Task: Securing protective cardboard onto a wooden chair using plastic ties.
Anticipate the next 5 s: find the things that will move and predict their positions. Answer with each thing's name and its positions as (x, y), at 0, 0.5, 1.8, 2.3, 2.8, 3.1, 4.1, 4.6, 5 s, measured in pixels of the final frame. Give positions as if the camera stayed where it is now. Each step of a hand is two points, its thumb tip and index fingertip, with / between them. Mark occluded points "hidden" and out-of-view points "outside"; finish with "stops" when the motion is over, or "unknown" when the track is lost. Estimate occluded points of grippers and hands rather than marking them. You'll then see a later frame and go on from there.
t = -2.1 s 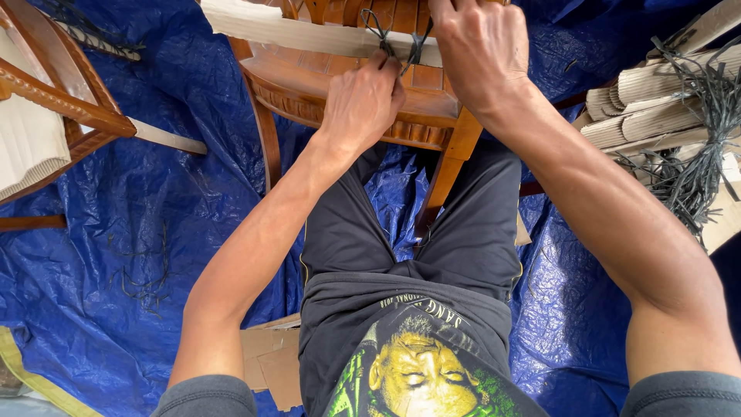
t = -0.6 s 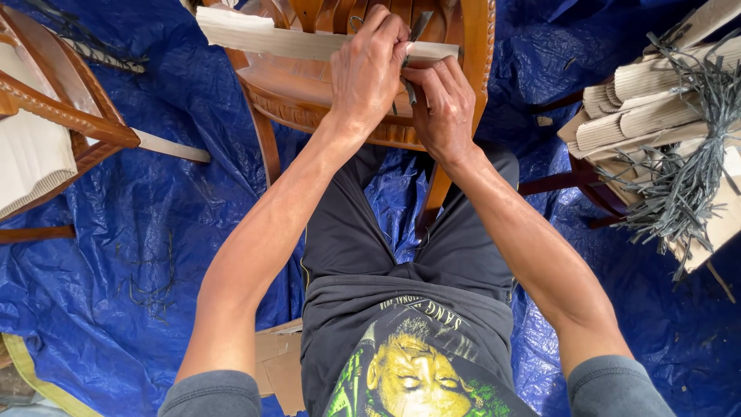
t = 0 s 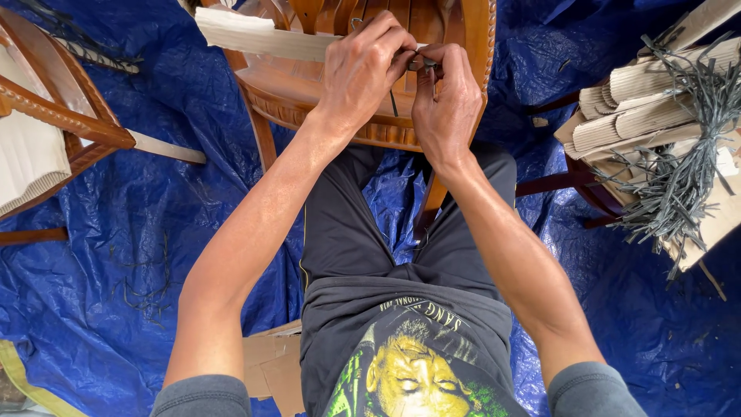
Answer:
dark grey plastic tie: (417, 61) (416, 56) (410, 55) (408, 56) (409, 55) (407, 59) (409, 58) (386, 72) (386, 72)
left hand: (410, 52)/(406, 44) (406, 52)/(401, 51) (400, 65)/(397, 56) (398, 64)/(399, 57) (401, 64)/(396, 60) (400, 72)/(398, 62) (399, 52)/(395, 48) (391, 207)/(390, 200) (392, 214)/(392, 207)
right hand: (424, 64)/(425, 57) (419, 55)/(425, 64) (411, 66)/(408, 68) (409, 68)/(406, 68) (409, 69)/(405, 70) (408, 69)/(406, 74) (426, 95)/(425, 104) (531, 199)/(528, 203) (695, 185)/(713, 185)

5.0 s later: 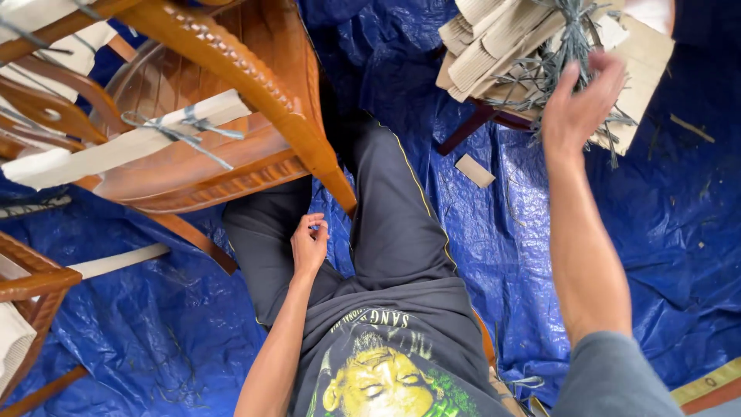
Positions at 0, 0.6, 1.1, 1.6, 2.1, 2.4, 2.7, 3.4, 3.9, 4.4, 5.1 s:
large bundle of grey plastic ties: (573, 41) (574, 30) (390, 111) (288, 179) (231, 205) (264, 204) (367, 153) (524, 55) stops
dark grey plastic tie: hidden hidden hidden hidden (97, 229) (98, 244) (86, 256) (198, 230) (234, 208) (283, 200) (244, 145)
left hand: (324, 223)/(321, 216) (335, 225)/(332, 219) (303, 170)/(305, 160) (217, 195)/(220, 190) (131, 227)/(132, 226) (104, 243)/(97, 245) (61, 267)/(64, 258) (190, 233)/(196, 228) (228, 219)/(232, 217) (214, 215)/(201, 197) (232, 164)/(200, 127)
right hand: (574, 66)/(590, 58) (568, 35)/(570, 40) (413, 150)/(419, 142) (329, 208)/(335, 194) (288, 228)/(294, 210) (317, 221)/(321, 207) (408, 169)/(414, 162) (423, 102)/(417, 104) (263, 229)/(262, 220) (291, 214)/(282, 212) (245, 143)/(245, 139)

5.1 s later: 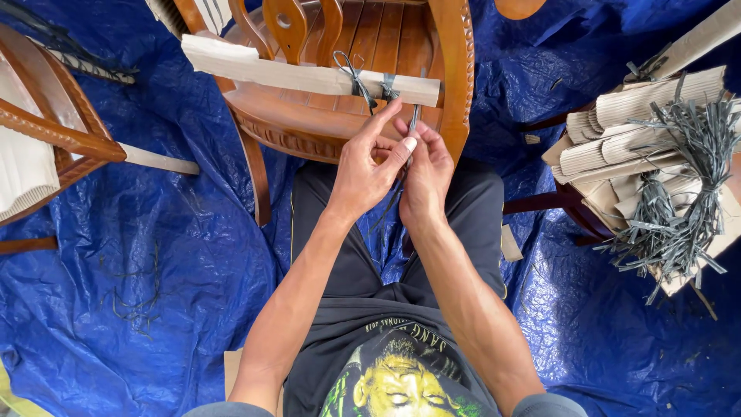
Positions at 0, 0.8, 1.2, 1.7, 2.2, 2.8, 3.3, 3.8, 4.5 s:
dark grey plastic tie: (411, 133) (388, 160) (405, 105) (416, 85) (407, 72) (413, 88) (411, 91) stops
left hand: (411, 145)/(397, 101) (423, 66)/(405, 70) (416, 70)/(402, 69) (407, 108)/(402, 100) (412, 86)/(406, 76) (420, 71)/(402, 67) (410, 45)/(400, 35) (397, 114)/(412, 102) (391, 126)/(400, 117)
right hand: (416, 132)/(412, 128) (408, 106)/(408, 96) (402, 143)/(401, 128) (442, 47)/(432, 35) (467, 57)/(463, 41) (399, 105)/(395, 106) (409, 130)/(404, 139) (404, 128)/(403, 136) (433, 98)/(421, 80)

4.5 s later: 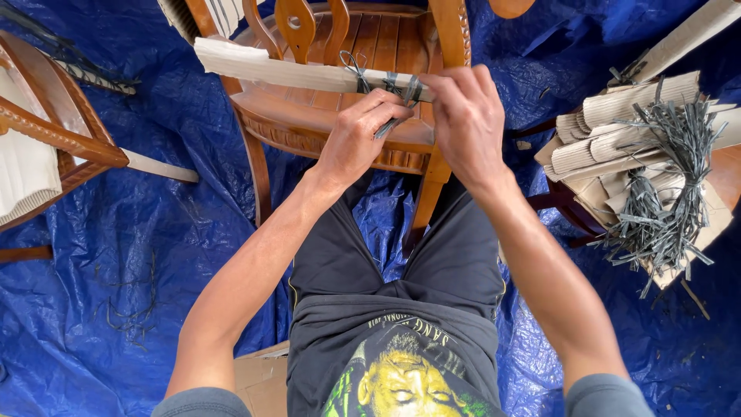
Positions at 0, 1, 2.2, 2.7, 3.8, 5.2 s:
dark grey plastic tie: (413, 89) (420, 96) (413, 93) (415, 100) (429, 105) (416, 105)
left hand: (397, 122)/(406, 113) (407, 156)/(412, 145) (406, 113)/(404, 91) (414, 119)/(410, 99) (424, 130)/(423, 118) (415, 112)/(406, 111)
right hand: (437, 95)/(426, 78) (430, 75)/(433, 71) (415, 103)/(415, 105) (417, 111)/(417, 106) (476, 99)/(471, 101) (429, 104)/(424, 96)

